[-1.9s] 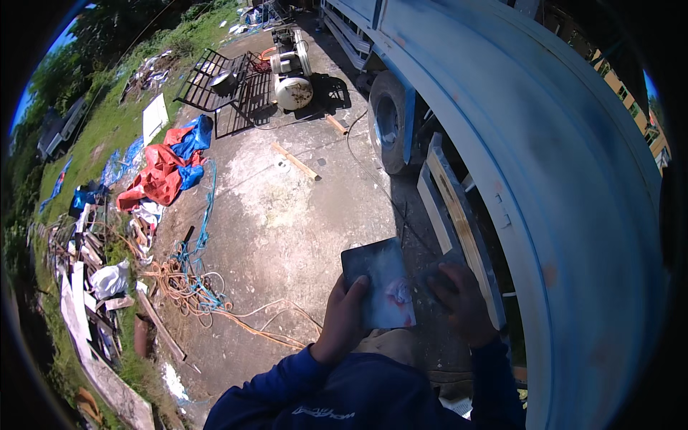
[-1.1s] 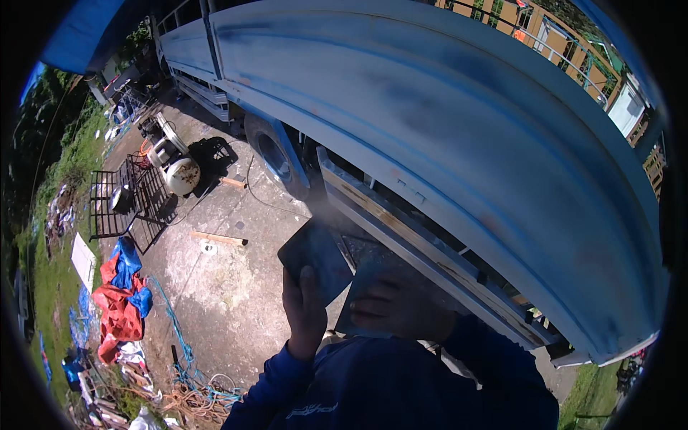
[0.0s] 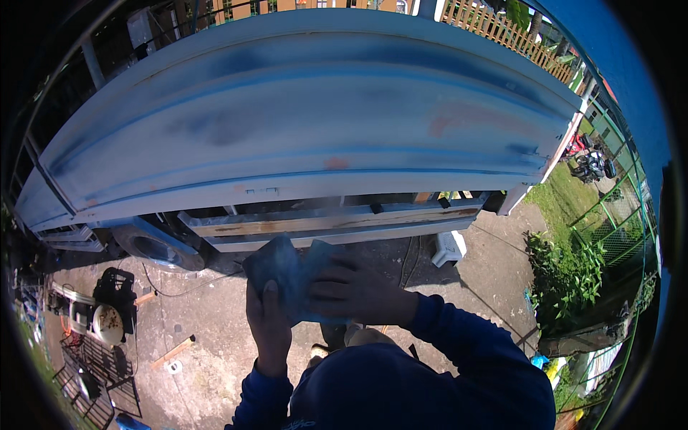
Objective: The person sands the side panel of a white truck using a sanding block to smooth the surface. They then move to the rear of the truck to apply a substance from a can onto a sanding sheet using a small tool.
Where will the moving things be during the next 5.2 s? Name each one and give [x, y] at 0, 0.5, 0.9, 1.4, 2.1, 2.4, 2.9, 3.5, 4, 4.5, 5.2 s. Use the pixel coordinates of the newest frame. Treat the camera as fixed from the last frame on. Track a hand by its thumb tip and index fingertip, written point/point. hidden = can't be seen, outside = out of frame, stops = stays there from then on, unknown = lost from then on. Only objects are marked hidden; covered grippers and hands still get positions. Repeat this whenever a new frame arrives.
dark metal plate with pink putty: [279, 277] [292, 291] [281, 282] [273, 271] [288, 280] [298, 275] [303, 294] [330, 284] [390, 252] [469, 239] [503, 215]
gray metal putty spreader: [325, 282] [352, 273] [344, 286] [344, 290] [354, 285] [345, 305] [361, 272] [368, 287] [428, 283] [509, 237] [531, 225]
left hand: [271, 284]/[267, 264] [282, 299]/[273, 278] [273, 288]/[269, 270] [260, 277]/[253, 262] [277, 284]/[276, 267] [288, 279]/[280, 260] [284, 296]/[286, 281] [321, 289]/[318, 266] [389, 276]/[376, 249] [466, 231]/[459, 226] [503, 206]/[497, 205]
right hand: [338, 311]/[311, 305] [358, 296]/[334, 287] [351, 312]/[322, 306] [349, 324]/[327, 312] [362, 303]/[338, 298] [351, 325]/[331, 322] [366, 296]/[347, 284] [373, 311]/[356, 301] [419, 307]/[416, 292] [508, 247]/[509, 232] [530, 231]/[531, 222]

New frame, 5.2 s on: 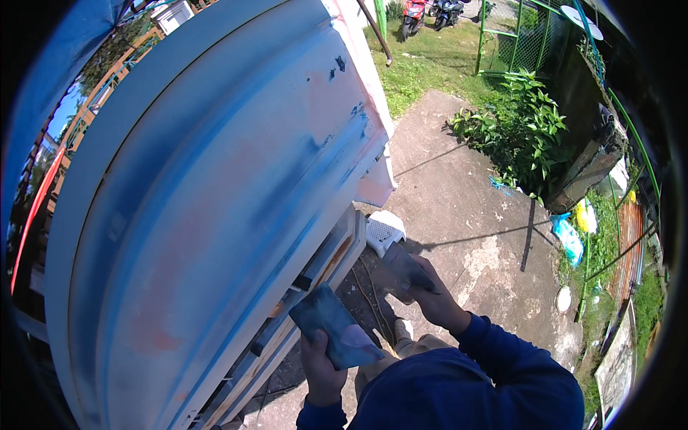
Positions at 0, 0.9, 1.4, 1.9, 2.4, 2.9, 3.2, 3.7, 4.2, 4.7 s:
dark metal plate with pink putty: [333, 328] [289, 387] [277, 404] [286, 412] [300, 396] [274, 370] [277, 378] [267, 381] [293, 389] [313, 393]
gray metal putty spreader: [401, 273] [266, 342] [247, 357] [254, 364] [269, 349] [307, 369] [339, 359] [343, 388] [360, 371] [348, 381]
left hand: [316, 330]/[318, 312] [274, 391]/[269, 379] [264, 411]/[253, 395] [269, 425]/[260, 401] [290, 404]/[286, 385] [260, 377]/[267, 361] [265, 383]/[268, 366] [267, 392]/[261, 374] [282, 393]/[277, 374] [298, 397]/[294, 375]
right hand: [405, 288]/[398, 265] [223, 136]/[268, 91] [202, 167]/[242, 116] [212, 181]/[246, 132] [315, 341]/[293, 331] [332, 385]/[313, 372] [358, 369]/[329, 367] [357, 404]/[332, 405] [370, 390]/[342, 393] [355, 408]/[335, 407]

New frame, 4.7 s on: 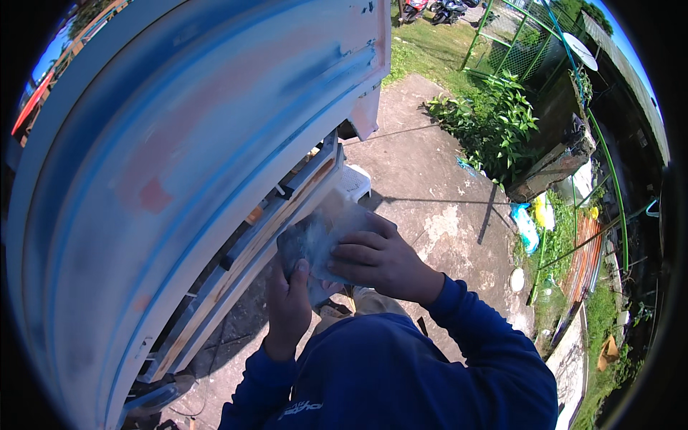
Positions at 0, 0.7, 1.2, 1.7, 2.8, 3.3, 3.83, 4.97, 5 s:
dark metal plate with pink putty: [312, 258] [294, 249] [310, 244] [299, 239] [291, 223] [282, 214] [305, 113] [302, 151] [301, 151]
gray metal putty spreader: [353, 239] [368, 238] [356, 239] [352, 231] [344, 263] [400, 235] [375, 119] [366, 16] [364, 15]
left hand: [297, 261]/[292, 239] [279, 254]/[272, 237] [300, 251]/[296, 229] [281, 237]/[279, 218] [284, 228]/[279, 209] [263, 219]/[261, 205] [301, 122]/[282, 111] [295, 154]/[273, 151] [296, 154]/[274, 151]
right hand: [356, 279]/[336, 273] [373, 268]/[350, 260] [360, 278]/[339, 270] [362, 260]/[339, 245] [354, 289]/[326, 280] [406, 244]/[398, 231] [386, 144]/[366, 120] [367, 39]/[362, 16] [365, 36]/[360, 14]

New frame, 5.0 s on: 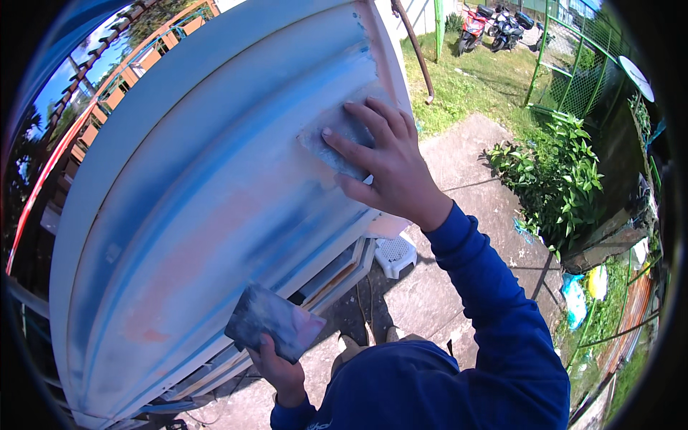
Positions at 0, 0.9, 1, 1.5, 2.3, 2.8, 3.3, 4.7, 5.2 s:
dark metal plate with pink putty: [273, 324] [285, 317] [285, 318] [289, 319] [291, 318] [293, 317] [309, 260] [277, 305] [276, 307]
gray metal putty spreader: [343, 138] [339, 120] [337, 118] [332, 132] [327, 138] [324, 143] [379, 252] [359, 194] [356, 190]
left hand: [260, 337]/[248, 318] [271, 330]/[261, 312] unknown
right hand: [347, 178]/[333, 140] [342, 160]/[327, 123] [340, 156]/[326, 120] [335, 176]/[321, 136] [329, 186]/[314, 147] [324, 188]/[308, 153] [381, 301]/[369, 247] [356, 229]/[343, 203] [350, 227]/[340, 201]

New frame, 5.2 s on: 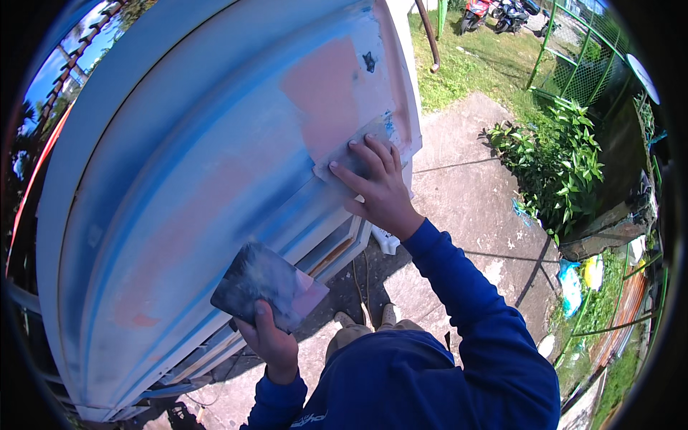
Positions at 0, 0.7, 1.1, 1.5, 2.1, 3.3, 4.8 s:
dark metal plate with pink putty: [268, 286] [263, 267] [274, 235] [257, 266] [277, 270] [280, 286] [302, 250]
gray metal putty spreader: [355, 159] [358, 176] [339, 242] [337, 100] [327, 103] [333, 140] [379, 290]
left hand: [256, 305]/[239, 282] [250, 287]/[239, 264] [266, 261]/[243, 237] [251, 292]/[226, 266] [271, 289]/[258, 268] [274, 305]/[257, 281] [289, 244]/[293, 220]
right hand: [347, 199]/[337, 171] [356, 216]/[342, 184] [357, 295]/[322, 265] [341, 154]/[322, 115] [332, 147]/[311, 114] [332, 184]/[313, 152] [402, 292]/[367, 287]

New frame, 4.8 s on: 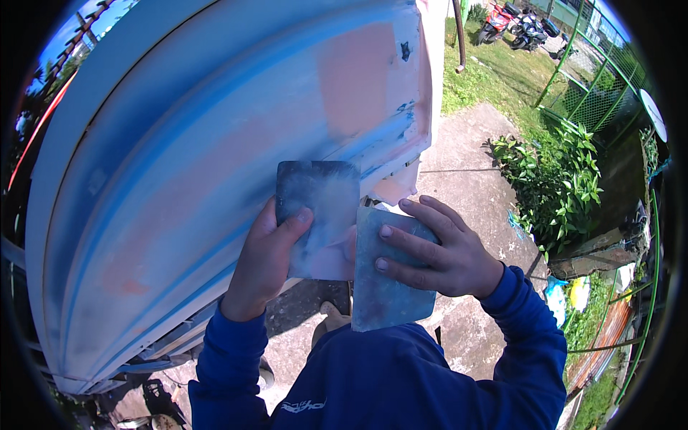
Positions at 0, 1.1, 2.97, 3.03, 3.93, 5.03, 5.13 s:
dark metal plate with pink putty: [317, 219] [290, 253] [318, 263] [319, 264] [358, 213] [294, 224] [306, 242]
gray metal putty spreader: [392, 267] [363, 58] [375, 54] [372, 52] [461, 208] [436, 110] [431, 91]
left hand: [306, 210]/[310, 188] [277, 255]/[273, 231] [308, 263]/[307, 241] [308, 263]/[307, 241] [332, 206]/[337, 190] [266, 239]/[258, 200] [281, 254]/[280, 218]
right hand: [414, 272]/[382, 261] [384, 83]/[379, 45] [406, 78]/[391, 39] [405, 78]/[390, 39] [451, 228]/[453, 201] [431, 139]/[439, 102] [427, 116]/[436, 78]

